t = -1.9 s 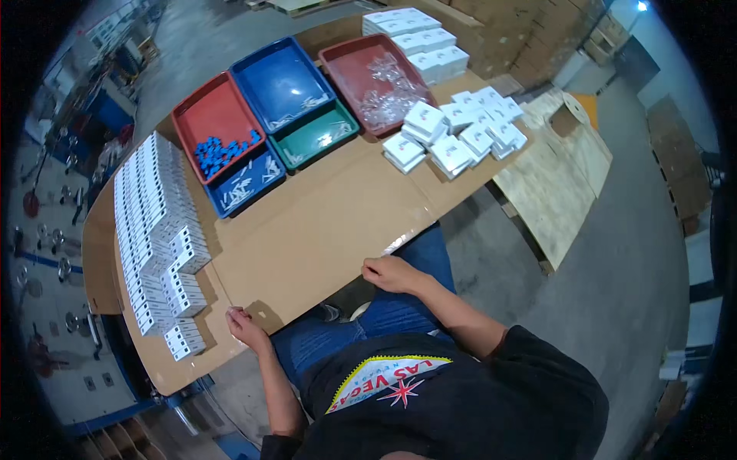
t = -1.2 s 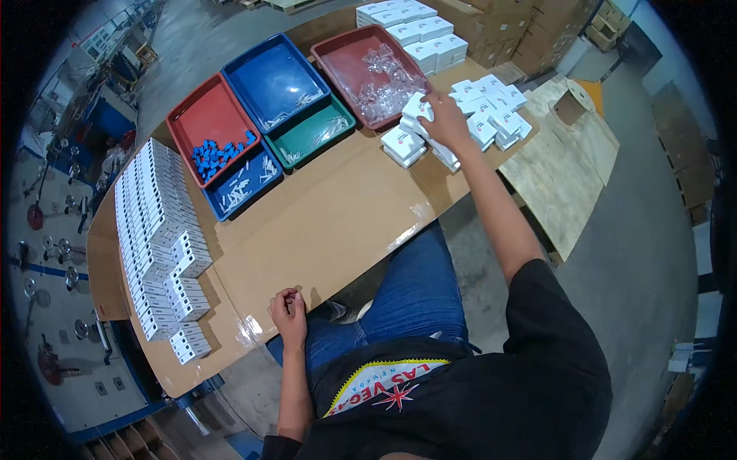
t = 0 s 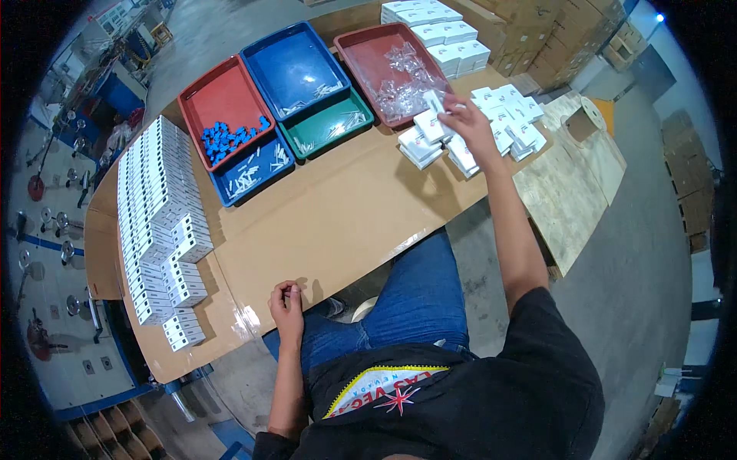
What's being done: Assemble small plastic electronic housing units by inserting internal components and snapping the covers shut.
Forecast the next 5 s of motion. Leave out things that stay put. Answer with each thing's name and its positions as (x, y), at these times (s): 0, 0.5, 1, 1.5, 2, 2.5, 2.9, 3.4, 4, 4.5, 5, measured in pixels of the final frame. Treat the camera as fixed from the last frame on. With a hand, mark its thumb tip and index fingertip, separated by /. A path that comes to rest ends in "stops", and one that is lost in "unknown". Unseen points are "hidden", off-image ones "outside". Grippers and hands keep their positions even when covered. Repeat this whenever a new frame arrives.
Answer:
white square plastic housing with logo cover: (438, 108) (349, 244) (332, 268) (298, 300) (287, 321) (293, 324) (284, 303) (289, 294) (269, 298) (276, 292) (282, 302)
left hand: (296, 287)/(294, 285) (325, 245)/(339, 228) (358, 290)/(304, 240) (333, 355)/(296, 275) (335, 360)/(296, 300) (334, 361)/(303, 306) (340, 344)/(271, 280) (307, 304)/(270, 263) (261, 329)/(255, 260) (261, 327)/(268, 259) (252, 336)/(280, 268)
right hand: (439, 118)/(447, 100) (372, 277)/(350, 209) (340, 255)/(331, 229) (307, 302)/(297, 264) (303, 311)/(283, 278) (311, 312)/(289, 283) (315, 327)/(291, 255) (310, 315)/(298, 243) (295, 320)/(278, 269) (297, 319)/(291, 254) (300, 329)/(293, 266)

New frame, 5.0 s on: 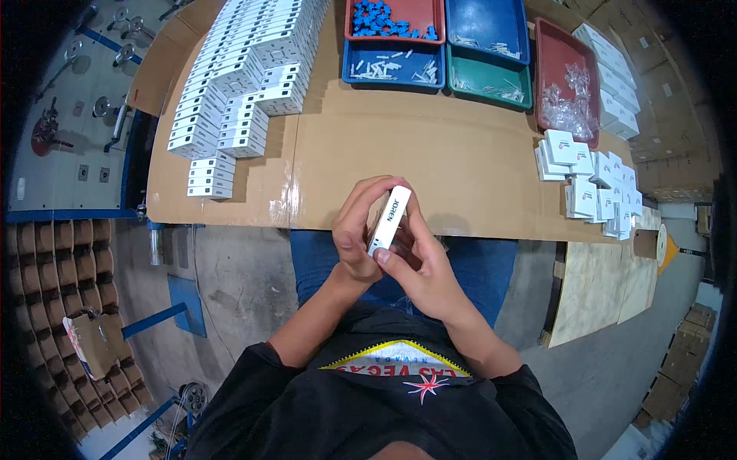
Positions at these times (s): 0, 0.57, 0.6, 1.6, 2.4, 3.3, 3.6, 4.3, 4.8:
white square plastic housing with logo cover: (388, 220) (376, 209) (377, 209) (397, 223) (393, 212) (394, 216) (394, 214) (388, 206) (406, 218)
left hand: (339, 241)/(391, 180) (313, 186)/(379, 164) (317, 182)/(379, 163) unknown
right hand: (376, 257)/(404, 187) (376, 254)/(402, 186) (378, 250)/(406, 181) (405, 241)/(397, 199) (389, 252)/(395, 196) (388, 262)/(398, 193) (390, 257)/(401, 194) (404, 241)/(408, 200) (400, 253)/(396, 193)

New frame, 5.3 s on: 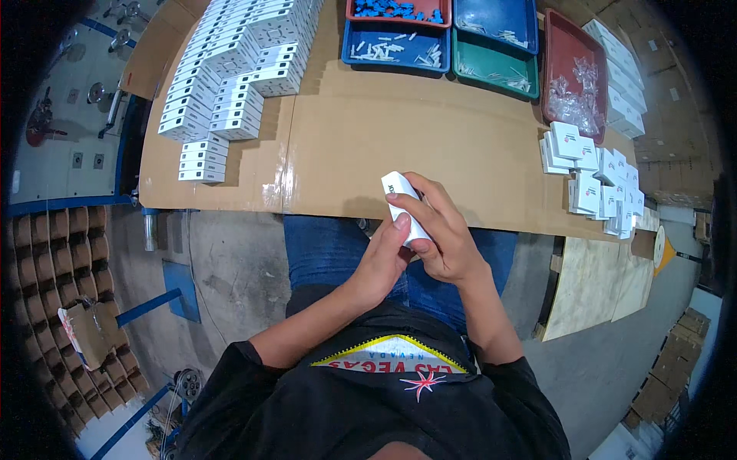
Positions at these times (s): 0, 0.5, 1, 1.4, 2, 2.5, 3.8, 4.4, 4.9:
white square plastic housing with logo cover: (405, 209) (404, 214) (408, 217) (405, 202) (399, 208) (399, 217) (419, 201) (404, 209) (410, 212)
left hand: (397, 212)/(426, 207) (400, 214)/(425, 208) (400, 219)/(426, 210) (378, 195)/(419, 194) (361, 174)/(398, 178) (377, 186)/(401, 183) (371, 192)/(414, 187) (399, 205)/(399, 165) (409, 209)/(402, 168)
right hand: (410, 245)/(391, 197) (413, 244)/(392, 201) (427, 240)/(397, 200) (405, 247)/(413, 170) (407, 246)/(398, 196) (393, 267)/(426, 172) (423, 230)/(457, 169) (386, 261)/(412, 171) (404, 258)/(412, 173)

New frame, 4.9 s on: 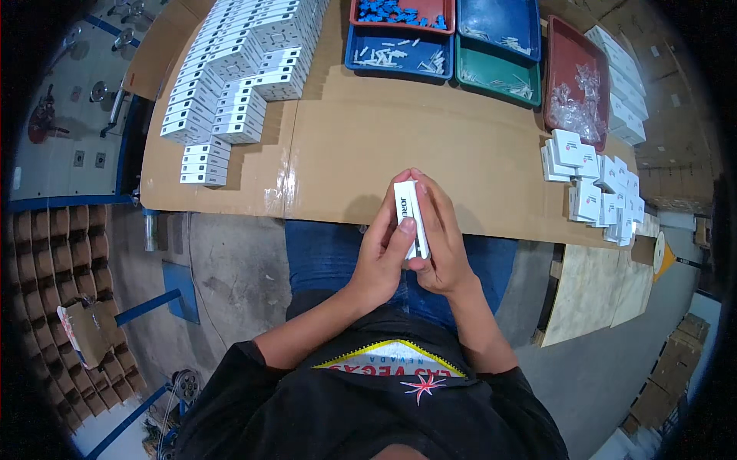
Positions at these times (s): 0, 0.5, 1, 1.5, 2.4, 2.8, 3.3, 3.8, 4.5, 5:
white square plastic housing with logo cover: (411, 221) (402, 207) (402, 210) (393, 204) (382, 221) (376, 224) (403, 192) (385, 192) (382, 203) (392, 200)
left hand: (410, 218)/(404, 176) (411, 225)/(389, 170) (411, 229)/(390, 179) (368, 187)/(399, 188) (336, 183)/(390, 186) (358, 182)/(410, 199) (359, 185)/(403, 175) (394, 201)/(362, 157) (395, 215)/(358, 169) (353, 175)/(402, 176)
right hand: (405, 266)/(414, 182) (411, 241)/(417, 192) (417, 240)/(412, 198) (383, 252)/(399, 192) (378, 240)/(379, 189) (400, 247)/(388, 206) (413, 222)/(420, 185) (397, 228)/(400, 180) (400, 230)/(397, 186) (391, 235)/(394, 181)

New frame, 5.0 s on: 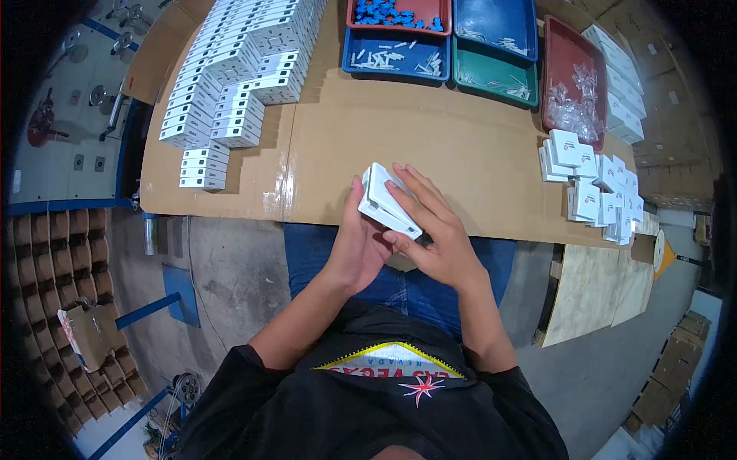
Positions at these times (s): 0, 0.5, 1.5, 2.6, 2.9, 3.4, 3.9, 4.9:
white square plastic housing with logo cover: (389, 202) (391, 202) (374, 220) (397, 231) (401, 210) (392, 205) (405, 215) (406, 213)
left hand: (350, 177)/(399, 178) (353, 181)/(400, 182) (367, 203)/(391, 210) (375, 192)/(416, 214) (344, 186)/(404, 182) (364, 191)/(390, 184) (392, 212)/(423, 208) (425, 253)/(398, 185)
right hand: (388, 237)/(391, 183) (392, 237)/(389, 186) (372, 267)/(416, 157) (384, 280)/(420, 188) (387, 242)/(426, 185) (385, 248)/(387, 194) (403, 256)/(387, 195) (410, 258)/(408, 194)

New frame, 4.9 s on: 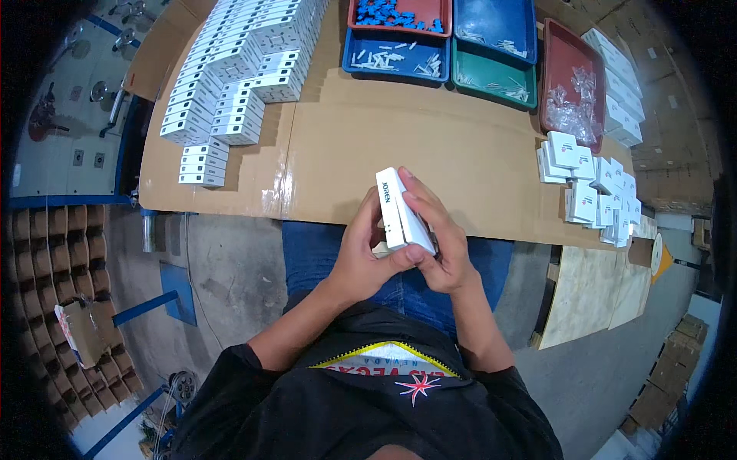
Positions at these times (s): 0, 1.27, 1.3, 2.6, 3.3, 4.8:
white square plastic housing with logo cover: (403, 212) (401, 200) (407, 202) (412, 234) (394, 236) (385, 224)
left hand: (422, 251)/(396, 185) (354, 163)/(404, 168) (357, 162)/(411, 170) (368, 192)/(430, 196) (413, 283)/(380, 178) (368, 239)/(380, 180)
right hand: (407, 256)/(405, 193) (408, 247)/(418, 183) (410, 249)/(421, 185) (422, 257)/(418, 213) (394, 241)/(402, 181) (402, 226)/(402, 177)

